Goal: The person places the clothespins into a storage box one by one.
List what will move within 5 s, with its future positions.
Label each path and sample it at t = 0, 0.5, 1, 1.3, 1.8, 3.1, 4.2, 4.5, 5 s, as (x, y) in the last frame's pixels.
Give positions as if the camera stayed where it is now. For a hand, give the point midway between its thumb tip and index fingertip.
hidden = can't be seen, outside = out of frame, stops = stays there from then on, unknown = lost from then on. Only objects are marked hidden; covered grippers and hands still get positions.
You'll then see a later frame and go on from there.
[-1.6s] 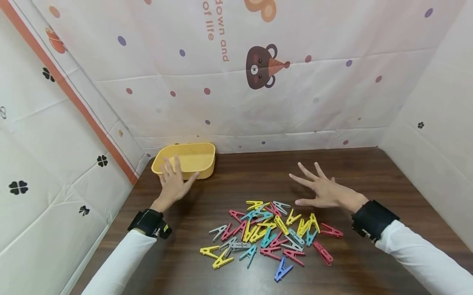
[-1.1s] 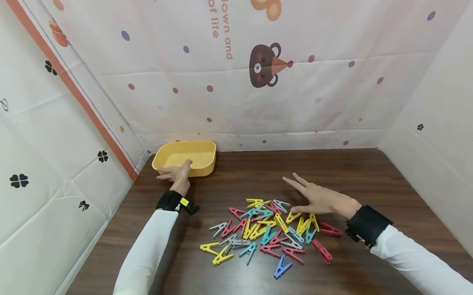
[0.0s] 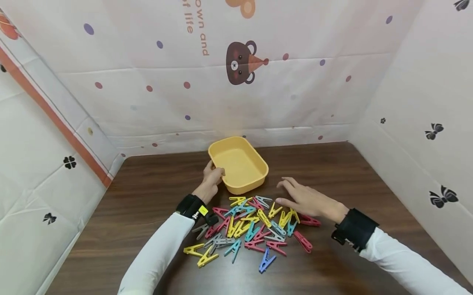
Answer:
yellow plastic storage box: (238, 165) (245, 168) (248, 167) stops
red clothespin: (310, 220) (308, 220) (303, 210) (292, 167) hidden (240, 158) stops
yellow clothespin: (293, 216) (293, 216) (293, 216) (293, 216) (293, 216) (293, 216) (297, 208) (295, 188) (244, 129)
left hand: (218, 166) (225, 165) (229, 166) stops
right hand: (279, 196) (307, 216) (302, 214) (291, 173) (252, 131) (273, 173) (297, 207) (296, 185) (247, 133)

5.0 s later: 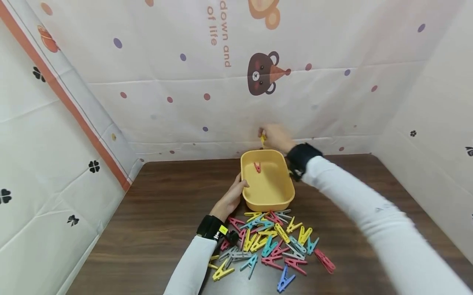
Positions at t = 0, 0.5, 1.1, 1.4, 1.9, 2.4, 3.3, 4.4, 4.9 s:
yellow clothespin: (263, 138) (262, 151) (261, 169) stops
red clothespin: (324, 261) (324, 261) (324, 261) (324, 261) (321, 249) (316, 222) (270, 165) (265, 169) (265, 169)
right hand: (266, 142) (264, 162) (269, 158) (302, 233) (316, 255) (313, 229) (269, 157) (266, 160) (297, 184)

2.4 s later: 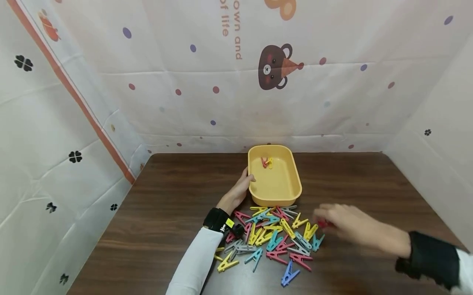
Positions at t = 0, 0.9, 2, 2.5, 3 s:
red clothespin: (324, 223) (277, 162) (272, 167) stops
right hand: (320, 231) (277, 155) (274, 158) (306, 183) (328, 251)

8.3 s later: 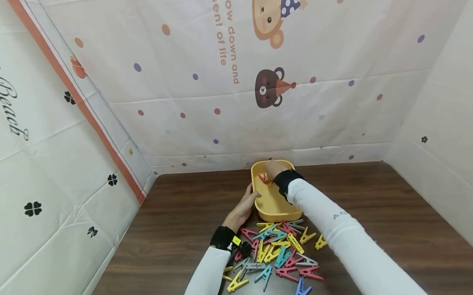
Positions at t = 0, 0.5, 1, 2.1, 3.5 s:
yellow clothespin: (321, 243) (321, 243) (322, 246) (269, 149) (264, 173)
right hand: (273, 175) (306, 192) (328, 254) (276, 158) (299, 280)

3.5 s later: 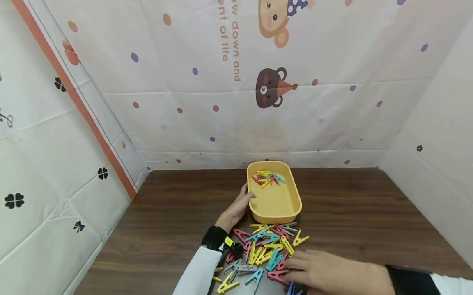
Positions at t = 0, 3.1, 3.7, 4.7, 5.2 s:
red clothespin: hidden (298, 274) (298, 267) (276, 199) (268, 176)
right hand: (293, 285) (303, 280) (303, 270) (268, 168) (273, 157)

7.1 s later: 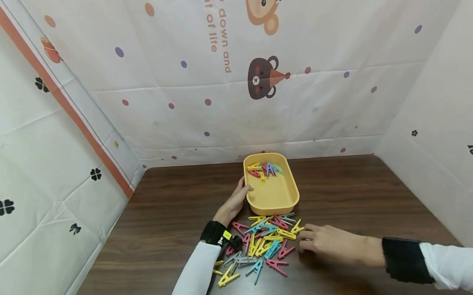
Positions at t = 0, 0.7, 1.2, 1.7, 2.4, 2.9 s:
red clothespin: (276, 265) (276, 265) (276, 265) (276, 265) (283, 273) (256, 162)
right hand: (307, 249) (264, 160) (264, 153) unknown

